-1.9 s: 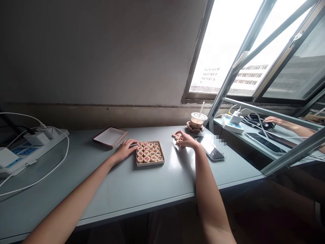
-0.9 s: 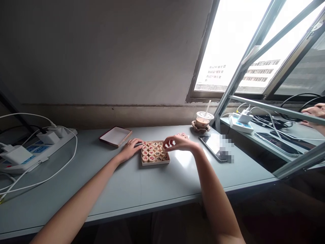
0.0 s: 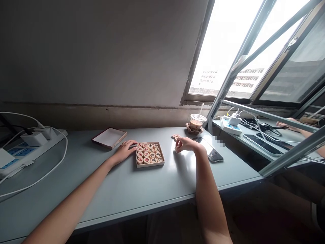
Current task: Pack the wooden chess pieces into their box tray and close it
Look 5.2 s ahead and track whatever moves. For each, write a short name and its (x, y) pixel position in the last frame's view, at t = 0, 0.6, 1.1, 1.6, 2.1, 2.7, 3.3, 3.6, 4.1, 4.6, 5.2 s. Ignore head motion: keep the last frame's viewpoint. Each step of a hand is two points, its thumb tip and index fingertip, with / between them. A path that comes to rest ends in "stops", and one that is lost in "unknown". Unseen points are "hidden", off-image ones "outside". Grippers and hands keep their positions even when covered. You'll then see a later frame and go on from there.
round wooden chess piece: hidden hidden hidden (149, 143) (170, 138) hidden hidden hidden hidden hidden hidden
right hand: (178, 153)/(178, 149) (171, 145)/(168, 141) (149, 147)/(143, 144) (150, 145)/(151, 141) (170, 136)/(172, 136) (157, 144)/(153, 139) (170, 142)/(169, 140) (161, 146)/(158, 143) (157, 152)/(154, 147) (168, 145)/(164, 141) (156, 152)/(152, 148)

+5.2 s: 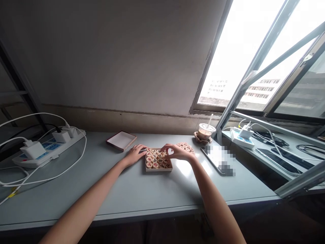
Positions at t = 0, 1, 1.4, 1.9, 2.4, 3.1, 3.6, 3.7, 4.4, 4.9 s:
right hand: (165, 158)/(161, 154) (182, 158)/(179, 155) (170, 149)/(166, 146) (154, 148)/(154, 145) (166, 147)/(163, 141) (174, 150)/(177, 148) (160, 159)/(157, 155) (155, 163)/(149, 160) (181, 154)/(182, 151) (155, 168)/(149, 163)

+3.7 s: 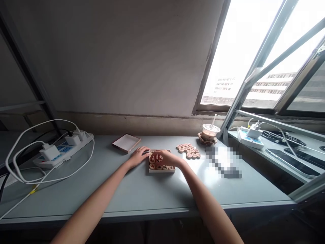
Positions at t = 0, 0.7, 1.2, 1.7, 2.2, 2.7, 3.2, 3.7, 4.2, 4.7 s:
square chess box tray: (161, 163) (161, 163) (161, 163) (156, 161) (156, 162) (156, 162) (152, 161) stops
round wooden chess piece: hidden hidden hidden (168, 153) (183, 157) hidden hidden hidden hidden hidden
round wooden chess piece: hidden hidden hidden hidden hidden hidden hidden (160, 153) (161, 153) (168, 148)
left hand: (149, 153)/(150, 152) (150, 156)/(151, 151) (150, 155)/(151, 151) (145, 155)/(147, 150) (145, 155)/(147, 150) (145, 154)/(146, 151) (142, 152)/(143, 150) stops
right hand: (157, 164)/(151, 161) (184, 156)/(185, 152) (157, 169)/(151, 164) (168, 158)/(166, 153) (183, 160)/(182, 158) (159, 153)/(156, 151) (159, 154)/(159, 151) (160, 153)/(159, 151) (160, 153)/(158, 152) (166, 146)/(167, 146)

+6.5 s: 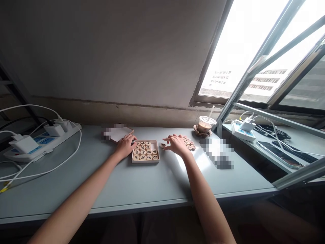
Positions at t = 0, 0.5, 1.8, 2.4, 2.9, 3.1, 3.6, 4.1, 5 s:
round wooden chess piece: hidden hidden (154, 151) (167, 147) hidden hidden hidden hidden hidden
round wooden chess piece: hidden hidden hidden (156, 158) (156, 158) (156, 158) (153, 158) (153, 154) (177, 151)
right hand: (164, 147)/(163, 140) (170, 145)/(171, 132) (153, 153)/(152, 150) (167, 148)/(168, 148) (178, 149)/(177, 145) (170, 151)/(170, 147) (153, 159)/(152, 157) (154, 156)/(153, 153) (174, 147)/(176, 146)

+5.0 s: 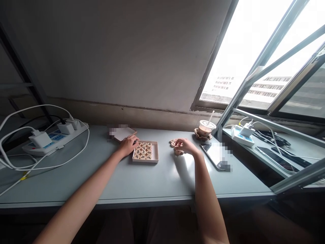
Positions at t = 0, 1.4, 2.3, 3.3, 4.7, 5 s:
round wooden chess piece: hidden hidden (149, 154) (170, 144) hidden hidden
right hand: (175, 147)/(176, 147) (150, 150)/(147, 146) (152, 155)/(149, 150) (169, 148)/(168, 145) (169, 153)/(170, 151) (172, 156)/(171, 152)

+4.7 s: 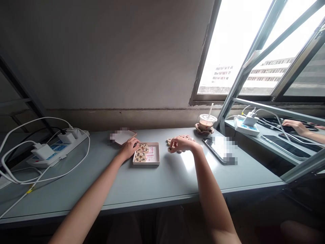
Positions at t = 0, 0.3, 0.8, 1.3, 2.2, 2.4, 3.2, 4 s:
square chess box tray: (146, 154) (146, 154) (147, 160) (147, 161) (147, 160) (146, 158) stops
round wooden chess piece: hidden hidden hidden hidden (144, 152) (152, 144) (165, 143) hidden
round wooden chess piece: hidden hidden hidden hidden hidden hidden (145, 158) (167, 144)
right hand: (170, 153)/(171, 150) (173, 155)/(172, 151) (152, 151)/(150, 148) (147, 153)/(146, 149) (146, 156)/(143, 152) (152, 148)/(152, 145) (147, 164)/(145, 157) (171, 151)/(166, 148)

